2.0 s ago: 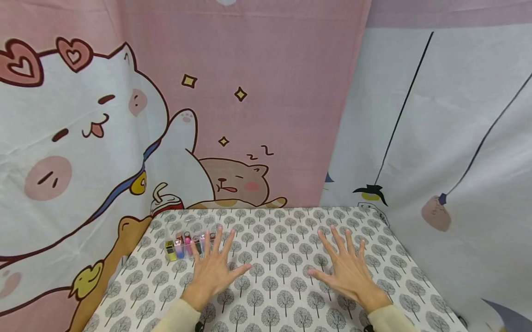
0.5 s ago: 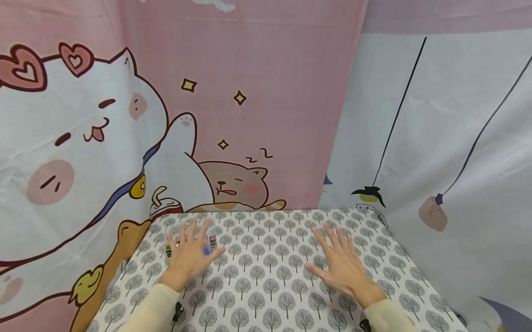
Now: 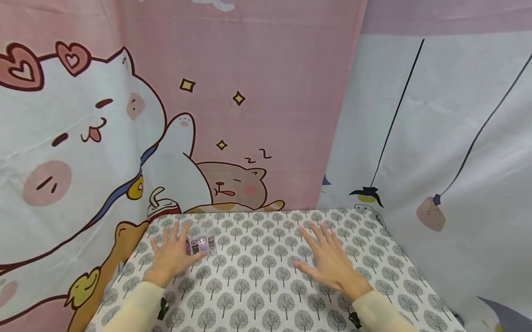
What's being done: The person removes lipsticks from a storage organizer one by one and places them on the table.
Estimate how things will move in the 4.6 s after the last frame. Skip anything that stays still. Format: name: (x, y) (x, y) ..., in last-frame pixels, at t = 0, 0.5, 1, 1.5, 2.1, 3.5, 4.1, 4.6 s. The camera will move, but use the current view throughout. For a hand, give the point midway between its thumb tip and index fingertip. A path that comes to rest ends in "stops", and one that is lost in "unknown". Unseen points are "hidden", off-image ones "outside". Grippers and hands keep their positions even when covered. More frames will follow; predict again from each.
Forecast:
clear lipstick organizer: (192, 243) (192, 243) (192, 244) (199, 247) (213, 250) (244, 257) (259, 259) (268, 262)
dark red lipstick with clear cap: (186, 240) (186, 240) (186, 239) (193, 242) (207, 245) (238, 252) (254, 253) (262, 256)
rose-gold lipstick tube: hidden hidden (178, 241) (184, 242) (199, 245) (230, 252) (246, 253) (254, 256)
dark red lipstick with clear cap: (212, 243) (212, 243) (212, 242) (218, 245) (233, 250) (265, 259) (281, 260) (290, 265)
left hand: (204, 237) (189, 239) (182, 240) (189, 242) (204, 246) (235, 251) (251, 252) (258, 257)
right hand: (303, 245) (290, 244) (279, 244) (270, 242) (261, 245) (263, 250) (279, 250) (288, 255)

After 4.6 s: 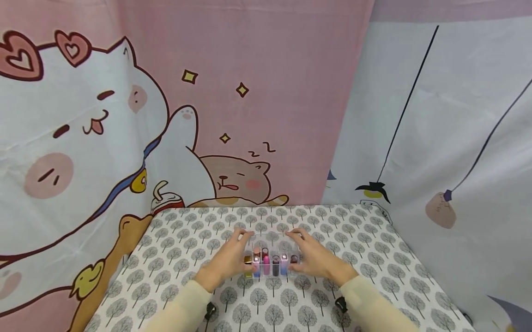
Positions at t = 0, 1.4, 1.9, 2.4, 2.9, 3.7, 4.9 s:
right hand: (291, 250) (287, 245) (279, 245) (274, 249) (273, 254) (272, 254) (272, 248)

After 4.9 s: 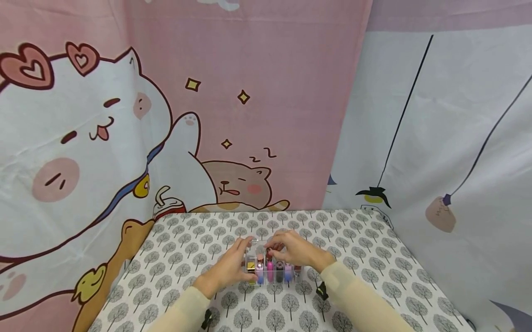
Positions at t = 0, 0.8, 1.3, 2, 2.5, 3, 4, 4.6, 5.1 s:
dark red lipstick with clear cap: (270, 255) (274, 249) (285, 240) (309, 230) (320, 242) (324, 246) stops
right hand: (273, 252) (278, 243) (292, 234) (316, 227) (325, 238) (329, 244) (329, 242) (323, 239) (316, 240)

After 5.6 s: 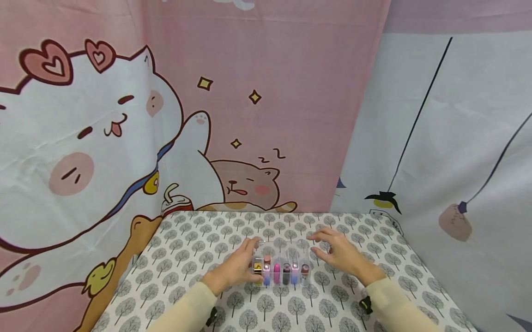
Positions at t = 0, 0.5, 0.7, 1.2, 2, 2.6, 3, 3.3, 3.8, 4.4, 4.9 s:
right hand: (316, 246) (305, 248) (300, 249) (286, 253) (273, 258) (268, 260) (269, 261) (269, 261) (269, 255) (272, 249) (278, 245)

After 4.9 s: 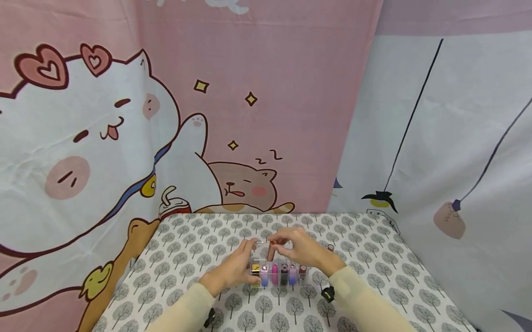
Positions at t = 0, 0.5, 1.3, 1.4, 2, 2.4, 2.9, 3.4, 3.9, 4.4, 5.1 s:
rose-gold lipstick tube: (272, 252) (283, 248) (304, 242) (308, 241) (325, 239) (332, 236) (339, 238) (342, 251) stops
right hand: (276, 246) (289, 242) (311, 236) (316, 235) (333, 233) (341, 230) (348, 233) (348, 245) (346, 248) (345, 249) (342, 246)

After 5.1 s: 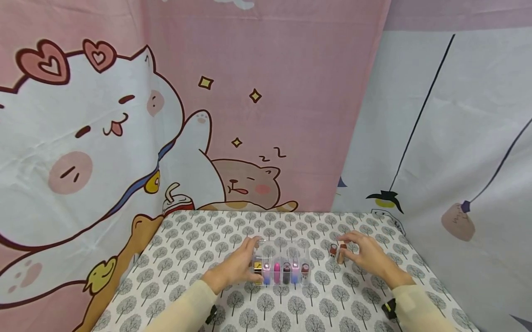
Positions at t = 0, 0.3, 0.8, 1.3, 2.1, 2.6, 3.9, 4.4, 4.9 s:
right hand: (345, 246) (341, 245) (325, 255) (312, 267) (307, 271) (307, 271) (307, 271) (307, 268) (308, 264)

